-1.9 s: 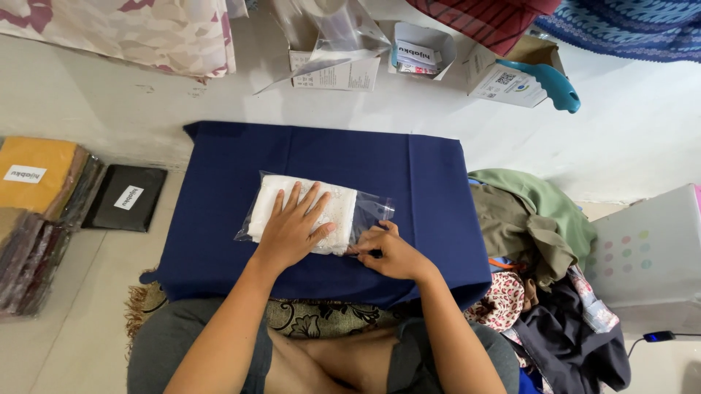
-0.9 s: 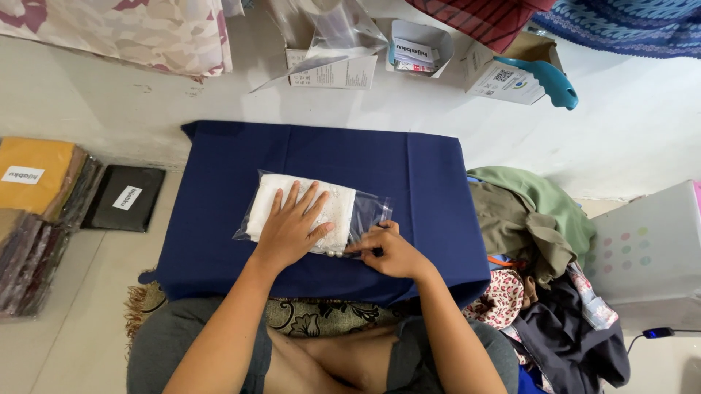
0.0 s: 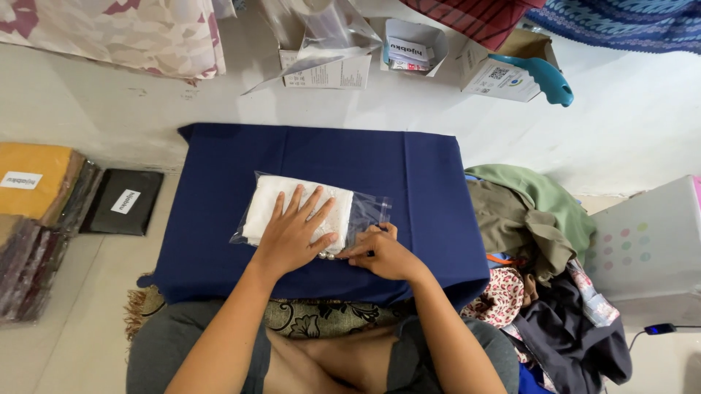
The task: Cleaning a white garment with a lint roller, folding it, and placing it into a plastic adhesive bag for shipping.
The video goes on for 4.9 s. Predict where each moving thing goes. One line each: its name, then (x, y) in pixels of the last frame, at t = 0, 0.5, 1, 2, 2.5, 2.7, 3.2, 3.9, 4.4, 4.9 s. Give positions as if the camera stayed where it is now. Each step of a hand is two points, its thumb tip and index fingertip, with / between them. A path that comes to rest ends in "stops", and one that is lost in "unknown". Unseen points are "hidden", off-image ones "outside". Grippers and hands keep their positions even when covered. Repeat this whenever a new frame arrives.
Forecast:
clear plastic bag with folded white garment: (309, 219) (314, 222) (329, 221) (331, 223) (337, 241) (340, 240) (358, 261) (364, 336) (308, 299) (315, 245)
left hand: (336, 236)/(332, 202) (349, 237)/(337, 202) (324, 213)/(309, 186) (331, 228)/(303, 205) (348, 186)/(339, 191) (345, 187)/(345, 186) (320, 187)/(319, 184) (292, 246)/(288, 226) (247, 232)/(237, 203) (370, 278)/(374, 277)
right hand: (348, 261)/(343, 257) (362, 225)/(376, 210) (346, 209)/(353, 183) (365, 213)/(387, 186) (396, 240)/(398, 251) (401, 232)/(393, 227) (441, 214)/(435, 218) (463, 260)/(462, 261) (380, 222)/(382, 213) (368, 205)/(366, 198)

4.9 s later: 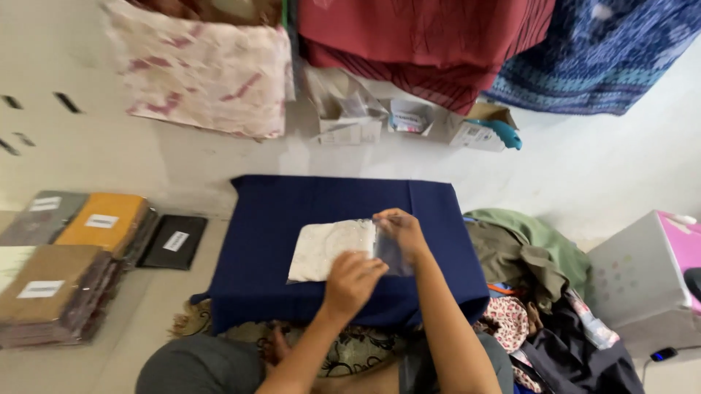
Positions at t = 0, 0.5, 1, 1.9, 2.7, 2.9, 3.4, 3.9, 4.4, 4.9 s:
clear plastic bag with folded white garment: (342, 247) (364, 250) (362, 252) (360, 255) (387, 210) (364, 240) (336, 246) (340, 261) (342, 253) (342, 251)
left hand: (383, 266)/(386, 265) (365, 241)/(358, 224) (353, 254)/(341, 230) (378, 224)/(375, 219) (368, 186)/(367, 188) (346, 186)/(346, 189) (370, 208)/(367, 209) (333, 261)/(319, 237) (334, 259)/(323, 232) (336, 257)/(325, 232)
right hand: (381, 221)/(379, 217) (419, 227)/(406, 218) (354, 252)/(365, 227) (433, 240)/(428, 239) (422, 216)/(429, 217) (408, 215)/(416, 211) (377, 262)/(383, 251) (415, 177)/(419, 168) (422, 121)/(421, 122) (430, 153)/(434, 156)

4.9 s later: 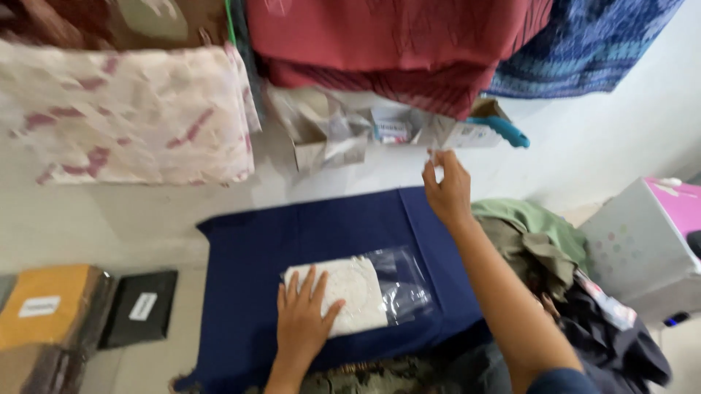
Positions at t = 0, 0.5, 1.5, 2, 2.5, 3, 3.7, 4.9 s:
white hijabku label card: (436, 167) (428, 267) (398, 276) (393, 280) (388, 285) (380, 285) (381, 284) (380, 279)
left hand: (343, 302)/(324, 274) (343, 307)/(323, 277) (363, 297)/(354, 270) (383, 299)/(371, 273) (385, 301)/(371, 271) stops
right hand: (428, 167)/(435, 170) (439, 264)/(425, 263) (409, 281)/(408, 274) (403, 283)/(404, 273) (393, 283)/(396, 274) (386, 282)/(391, 275) (387, 282)/(389, 278) (391, 286)/(393, 278)

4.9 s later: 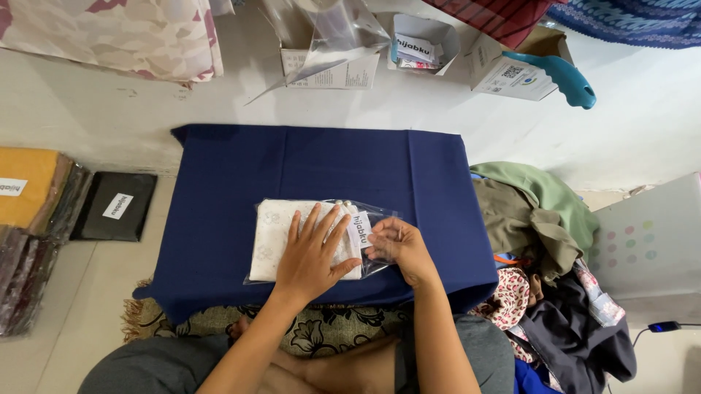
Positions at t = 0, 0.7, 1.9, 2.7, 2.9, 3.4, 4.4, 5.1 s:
white hijabku label card: (360, 230) (358, 230) (358, 227) (351, 230) (350, 231) (346, 240) (333, 236) (322, 242)
left hand: (362, 260)/(348, 216) (360, 259)/(349, 217) (332, 244)/(334, 232) (338, 242)/(338, 223) (337, 242)/(338, 223) (337, 242)/(337, 222) (341, 242)/(335, 214) (336, 250)/(324, 210)
right hand: (370, 239)/(376, 230) (370, 237)/(372, 231) (366, 238)/(368, 230) (356, 242)/(362, 230) (363, 226)/(363, 223) (366, 231)/(363, 230) (350, 240)/(350, 231) (349, 237)/(347, 236)

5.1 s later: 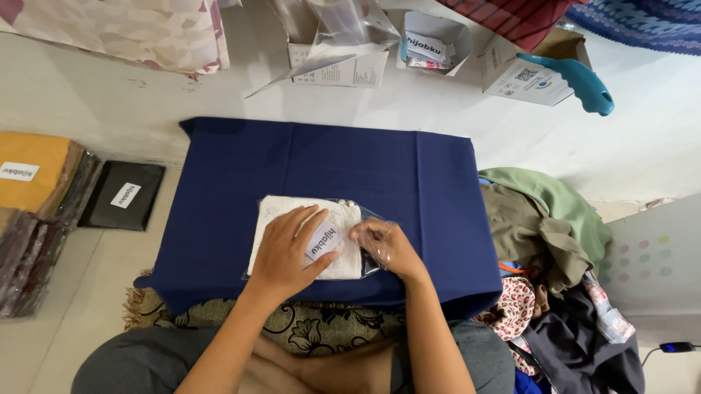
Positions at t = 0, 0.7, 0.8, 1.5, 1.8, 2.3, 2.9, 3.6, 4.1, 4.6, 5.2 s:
clear plastic bag with folded white garment: (318, 239) (315, 239) (317, 238) (328, 239) (326, 238) (330, 233) (366, 231) (348, 251) (349, 234) (346, 224) (345, 225)
white hijabku label card: (322, 242) (315, 242) (316, 241) (314, 237) (314, 237) (314, 237) (361, 255) hidden hidden hidden hidden
left hand: (336, 251)/(326, 209) (335, 254)/(323, 210) (335, 254)/(323, 210) (337, 254)/(324, 214) (334, 228)/(326, 206) (357, 200)/(353, 198) (332, 173)/(332, 172) (307, 283)/(307, 277) (304, 279)/(306, 279) (304, 258)/(301, 261) (300, 262)/(300, 260)
right hand: (351, 238)/(349, 237) (342, 241)/(335, 234) (343, 244)/(335, 235) (395, 238)/(412, 212) (388, 243)/(402, 217) (409, 235)/(409, 215) (432, 211)/(444, 202) (388, 286)/(384, 285) (393, 281)/(388, 281) (387, 249)/(383, 261) (390, 251)/(385, 250)

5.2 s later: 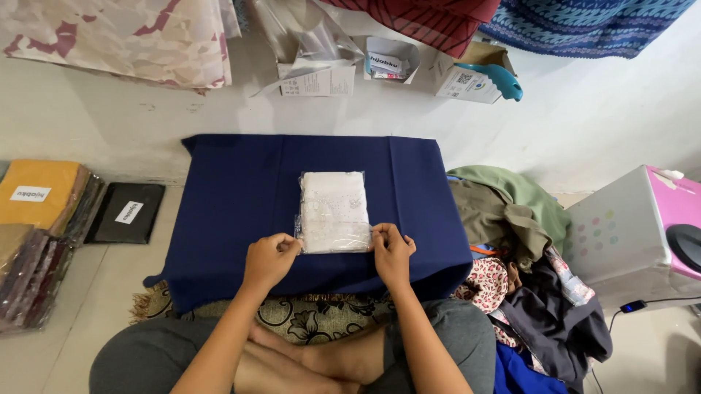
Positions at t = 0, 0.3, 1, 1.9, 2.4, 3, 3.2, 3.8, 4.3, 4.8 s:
left hand: (297, 246)/(297, 246) (298, 245)/(298, 247) (299, 239)/(287, 211) (351, 203)/(342, 174) (339, 203)/(343, 175) (340, 207)/(342, 177) (331, 194)/(325, 166) (332, 199)/(327, 178) (332, 199)/(327, 178) (333, 251)/(329, 226)
right hand: (375, 233)/(371, 233) (373, 225)/(370, 230) (374, 227)/(374, 234) (335, 195)/(340, 181) (331, 195)/(343, 178) (334, 191)/(343, 177) (345, 185)/(354, 171) (337, 197)/(344, 176) stops

